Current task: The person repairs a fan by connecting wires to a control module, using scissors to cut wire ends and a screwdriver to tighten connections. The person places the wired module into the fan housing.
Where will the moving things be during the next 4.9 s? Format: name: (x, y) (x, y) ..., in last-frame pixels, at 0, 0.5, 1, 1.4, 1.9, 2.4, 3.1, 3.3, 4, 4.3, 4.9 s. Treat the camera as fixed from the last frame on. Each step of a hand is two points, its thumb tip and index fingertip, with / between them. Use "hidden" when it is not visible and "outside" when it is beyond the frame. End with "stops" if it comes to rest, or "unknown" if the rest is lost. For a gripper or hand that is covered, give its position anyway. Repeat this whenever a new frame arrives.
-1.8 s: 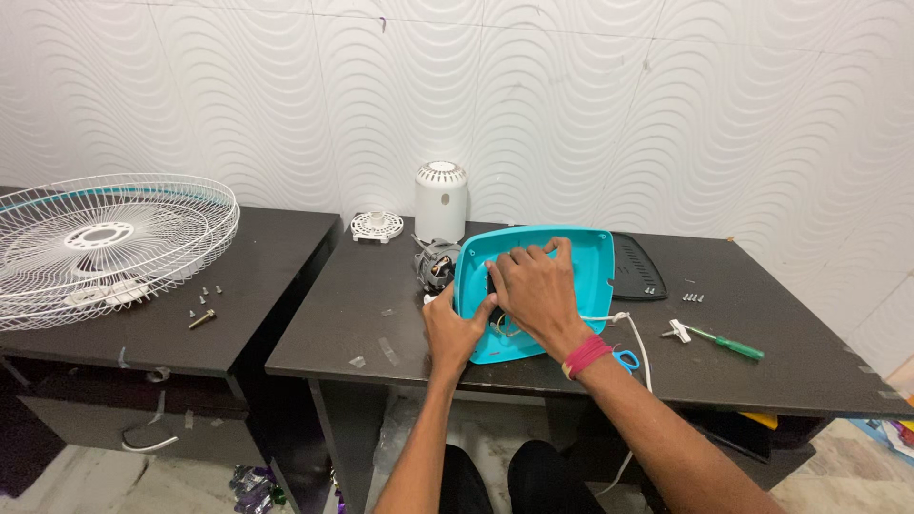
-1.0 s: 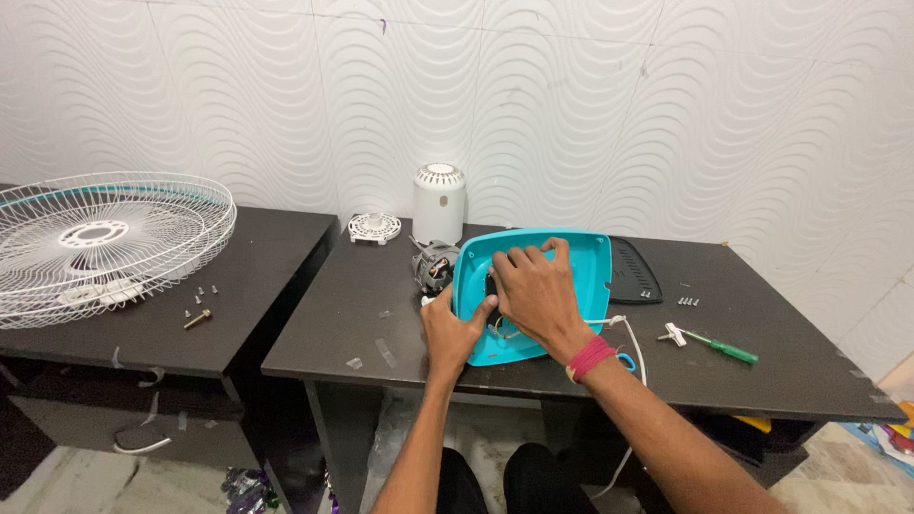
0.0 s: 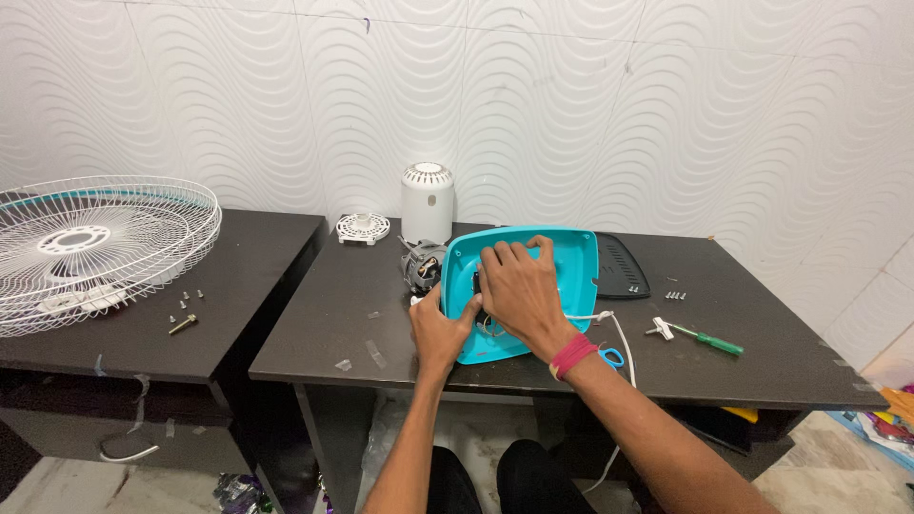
green-handled screwdriver: (706, 338) (706, 338) (706, 338) (700, 338) (632, 291) (527, 289) (507, 283) (508, 279) (498, 276) (498, 276) (574, 274)
right hand: (480, 267)/(490, 267) (483, 272)/(489, 264) (622, 254)/(632, 257) (715, 345)/(720, 336) (626, 291)/(635, 284) (522, 292)/(529, 283) (497, 281)/(521, 294) (500, 293)/(521, 275) (516, 294)/(517, 284) (502, 299)/(517, 298) (569, 277)/(573, 287)

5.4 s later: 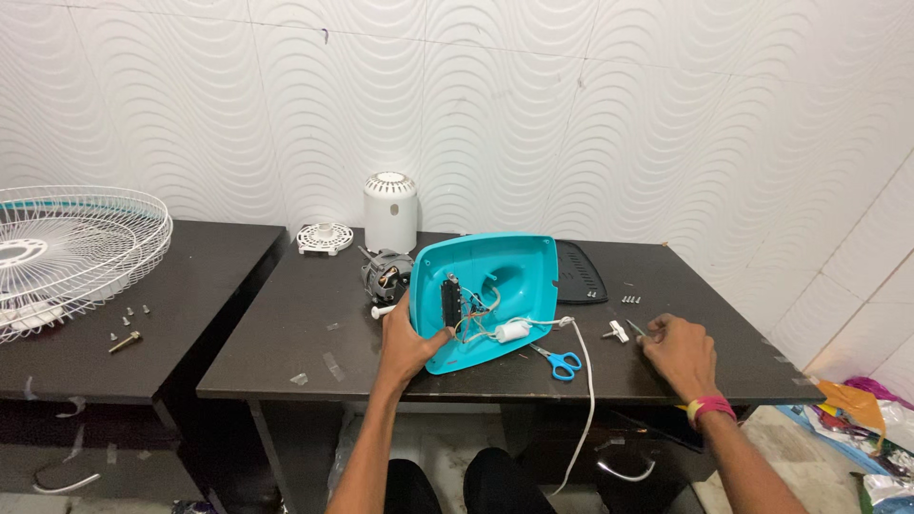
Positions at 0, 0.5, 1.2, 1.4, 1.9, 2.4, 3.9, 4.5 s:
small metal screw: hidden (605, 288) (568, 282) (500, 336) (467, 331) (467, 336) (454, 340) (454, 336)
left hand: (452, 332)/(436, 288) (452, 334)/(436, 284) (446, 327)/(437, 287) (447, 328)/(436, 288) (446, 327)/(436, 289) (463, 318)/(437, 291) stops
right hand: (642, 339)/(653, 327) (609, 287)/(608, 281) (581, 274)/(579, 276) (504, 339)/(503, 332) (469, 331)/(470, 321) (470, 335)/(470, 329) (456, 344)/(462, 335) (456, 343)/(463, 341)

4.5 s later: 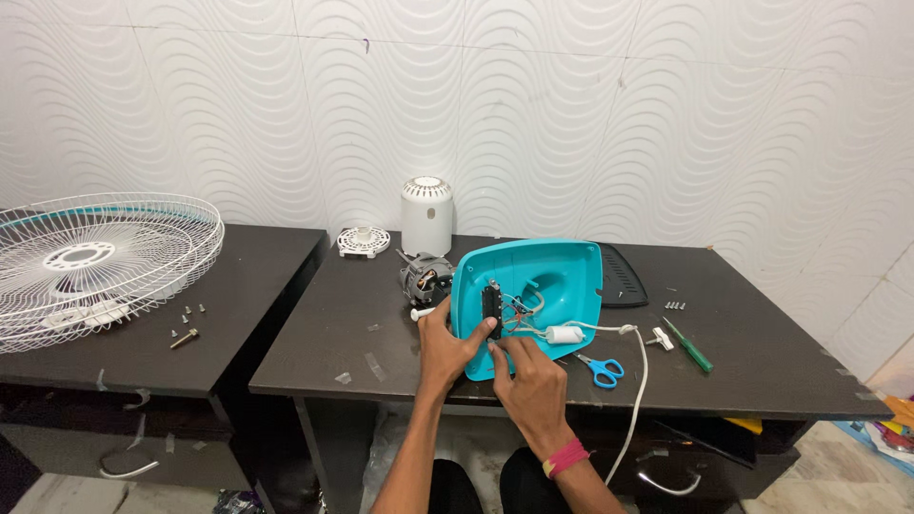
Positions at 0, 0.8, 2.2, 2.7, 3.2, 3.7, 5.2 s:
green-handled screwdriver: (687, 344) (687, 344) (687, 344) (687, 344) (687, 344) (691, 349) (526, 371)
left hand: (495, 320)/(479, 302) (495, 320)/(479, 300) (495, 322)/(479, 308) (495, 320)/(478, 306) (494, 320)/(477, 304) (490, 350)/(476, 308) (491, 339)/(479, 317)
right hand: (493, 349)/(500, 347) (491, 344)/(502, 351) (492, 351)/(500, 347) (493, 349)/(505, 353) (523, 320)/(511, 360) (687, 335)/(703, 329) (523, 374)/(529, 365)

